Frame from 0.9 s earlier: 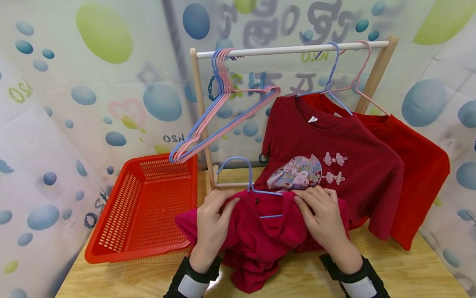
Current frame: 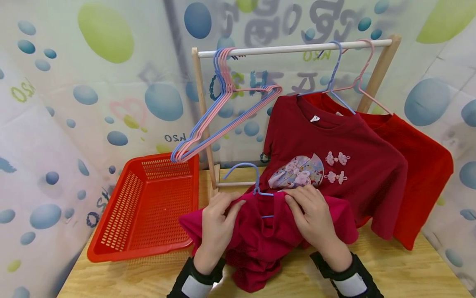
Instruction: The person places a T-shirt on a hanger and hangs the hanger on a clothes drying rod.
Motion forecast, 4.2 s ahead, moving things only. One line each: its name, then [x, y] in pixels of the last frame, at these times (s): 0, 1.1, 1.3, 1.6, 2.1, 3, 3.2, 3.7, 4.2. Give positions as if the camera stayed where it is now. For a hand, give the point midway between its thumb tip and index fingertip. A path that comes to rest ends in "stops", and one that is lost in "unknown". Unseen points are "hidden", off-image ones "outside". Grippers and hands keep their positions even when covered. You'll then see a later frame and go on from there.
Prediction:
magenta T-shirt: [262, 242] [265, 240] [265, 241] [266, 239] [268, 238] [270, 233] [270, 233] [268, 231] [267, 235]
blue plastic hanger: [257, 190] [269, 194] [274, 191] [287, 187] [301, 180] [313, 175] [313, 175] [321, 172] [301, 179]
left hand: [250, 198] [258, 199] [256, 198] [241, 193] [215, 208] [203, 194] [209, 199] [207, 200] [223, 198]
right hand: [290, 196] [287, 198] [292, 195] [302, 192] [314, 186] [325, 182] [326, 182] [331, 180] [313, 185]

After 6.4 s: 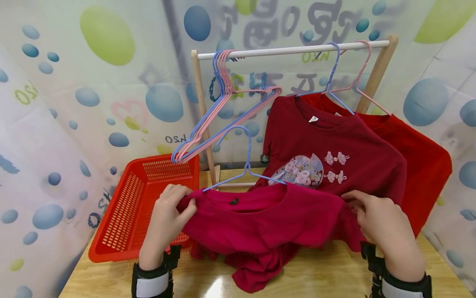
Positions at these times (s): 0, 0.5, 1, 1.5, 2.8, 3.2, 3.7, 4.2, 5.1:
magenta T-shirt: [266, 232] [259, 237] [270, 231] [272, 226] [270, 234] [271, 235] [273, 235] [271, 239] [281, 217]
blue plastic hanger: [247, 170] [263, 177] [290, 168] [303, 167] [267, 180] [265, 180] [263, 182] [271, 183] [291, 149]
left hand: [200, 199] [210, 200] [212, 202] [206, 202] [224, 201] [221, 200] [219, 202] [225, 201] [228, 188]
right hand: [353, 203] [305, 196] [333, 185] [343, 183] [338, 198] [357, 208] [367, 211] [343, 217] [354, 195]

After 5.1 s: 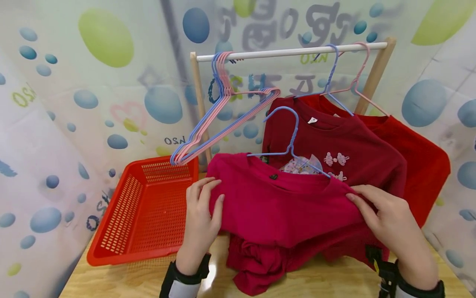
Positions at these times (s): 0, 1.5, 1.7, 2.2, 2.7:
magenta T-shirt: [281, 219] [303, 171] [302, 173] [297, 178] [297, 181]
blue plastic hanger: [290, 150] [332, 76] [328, 75] [310, 89] [305, 91]
left hand: [227, 189] [236, 195] stops
right hand: [354, 196] [382, 127] [377, 121] [361, 123] [356, 125]

